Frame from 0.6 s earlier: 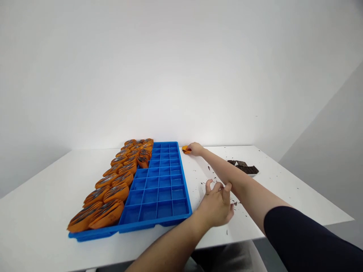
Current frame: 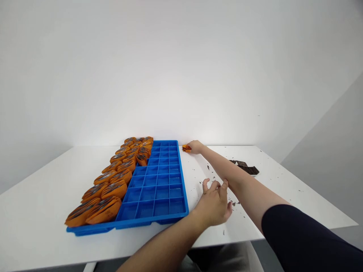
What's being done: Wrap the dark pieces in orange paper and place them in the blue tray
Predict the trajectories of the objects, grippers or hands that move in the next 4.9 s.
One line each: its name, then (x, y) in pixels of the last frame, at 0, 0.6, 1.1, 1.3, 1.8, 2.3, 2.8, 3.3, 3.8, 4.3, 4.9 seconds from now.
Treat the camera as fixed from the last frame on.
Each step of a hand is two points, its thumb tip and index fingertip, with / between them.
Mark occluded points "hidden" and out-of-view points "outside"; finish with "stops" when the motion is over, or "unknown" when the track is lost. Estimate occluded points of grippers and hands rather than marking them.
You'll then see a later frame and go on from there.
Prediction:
blue compartment tray: (142, 179) (142, 179) (142, 179) (142, 179) (142, 179) (141, 178) (141, 178) (148, 178) (159, 179) (181, 178) (181, 178)
orange paper wrapper: hidden hidden hidden (192, 151) (202, 146) (219, 159) (218, 164) (226, 167) (231, 167) (231, 176) (230, 180)
left hand: (230, 202)/(228, 180) (234, 206)/(240, 191) (233, 206)/(236, 204) (231, 205)/(236, 204) (227, 198)/(226, 198) (198, 183)/(197, 170) (182, 189)/(188, 181) (180, 186)/(186, 179) (184, 184)/(188, 181) (238, 175)/(234, 171) (236, 181)/(235, 181)
right hand: (186, 151)/(189, 150) (190, 156)/(190, 153) (194, 152)/(195, 152) (196, 151)/(196, 151) (209, 142)/(205, 142) (224, 158)/(225, 161) (221, 164)/(224, 166) (230, 166)/(233, 169) (235, 167)/(237, 170) (240, 175)/(237, 175) (237, 181)/(236, 179)

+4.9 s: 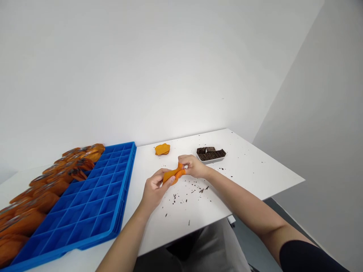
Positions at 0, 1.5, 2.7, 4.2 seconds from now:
orange paper wrapper: (170, 177) (172, 179) (171, 179) (161, 179)
dark pressed piece: hidden (210, 149) (173, 172) (160, 173)
left hand: (174, 177)/(177, 177) (178, 178)/(174, 179) (179, 178)/(173, 174) (171, 174)/(164, 175)
right hand: (176, 177)/(181, 173) (213, 149)/(216, 146) (181, 161)/(180, 164) (166, 173)/(170, 171)

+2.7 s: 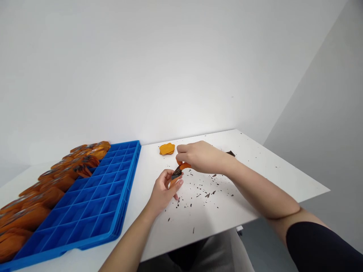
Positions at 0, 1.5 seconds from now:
orange paper wrapper: (175, 181) (164, 179)
dark pressed piece: (177, 173) (164, 173)
left hand: (184, 180)/(177, 175) (175, 175)/(168, 176)
right hand: (186, 162)/(185, 164) (170, 174)/(174, 171)

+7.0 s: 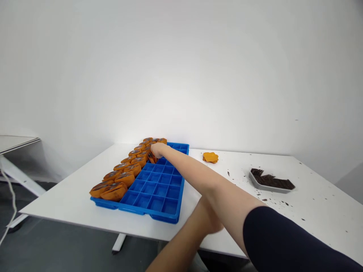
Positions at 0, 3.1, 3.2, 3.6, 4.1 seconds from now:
left hand: (230, 230)/(234, 221) (151, 157)/(154, 160) stops
right hand: (162, 156)/(157, 155) (151, 162)/(156, 158) (152, 162)/(156, 158) (155, 158)/(156, 159) (155, 157)/(155, 158)

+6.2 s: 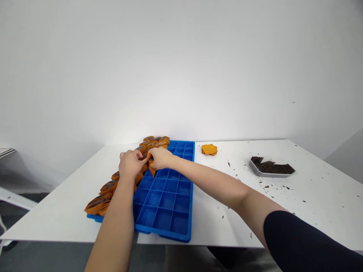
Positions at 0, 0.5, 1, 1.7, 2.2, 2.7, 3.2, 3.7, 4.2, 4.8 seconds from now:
orange paper wrapper: hidden hidden hidden hidden hidden hidden (206, 148) (206, 146) (210, 147) (223, 165)
thin bunch of orange wrappers: hidden hidden hidden hidden hidden hidden hidden hidden (209, 150) (216, 171)
left hand: (147, 157)/(141, 158) (142, 154)/(139, 158) (140, 153)/(137, 157) (160, 156)/(153, 160) (188, 211)/(189, 212) (184, 194)/(181, 204) (184, 193)/(182, 203) (189, 193)/(184, 204) (189, 195)/(185, 205) (210, 189)/(206, 183)
right hand: (155, 165)/(149, 160) (150, 164)/(148, 160) (165, 163)/(169, 162) (302, 206)/(288, 199) (307, 214)/(300, 215) (281, 202)/(274, 203) (207, 155)/(208, 150) (205, 155)/(209, 151) (218, 147)/(217, 149) (229, 161)/(228, 166)

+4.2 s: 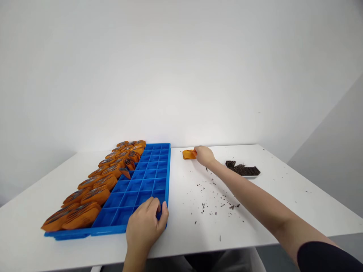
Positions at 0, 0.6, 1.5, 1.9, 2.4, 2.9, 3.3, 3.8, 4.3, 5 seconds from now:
orange paper wrapper: (189, 153) (199, 170) (199, 167) (199, 167) (200, 166) (209, 155) (205, 156) (199, 169) (199, 170) (193, 162)
thin bunch of orange wrappers: (189, 156) (194, 176) (194, 176) (194, 176) (194, 175) (194, 173) (194, 177) stops
left hand: (162, 203)/(158, 215) (181, 196)/(178, 189) (200, 168)/(194, 172) (203, 169)/(200, 173) (201, 180)/(201, 172) (199, 180)/(196, 181) (199, 186)/(196, 184) (201, 173)/(197, 161) (204, 172)/(202, 173) (196, 163)/(187, 168)
right hand: (197, 153)/(196, 155) (204, 167)/(204, 171) (206, 168)/(206, 168) (206, 170)/(206, 171) (209, 166)/(209, 165) (215, 162)/(215, 160) (213, 163)/(212, 161) (208, 169)/(207, 169) (207, 171)/(206, 168) (238, 153)/(251, 160)

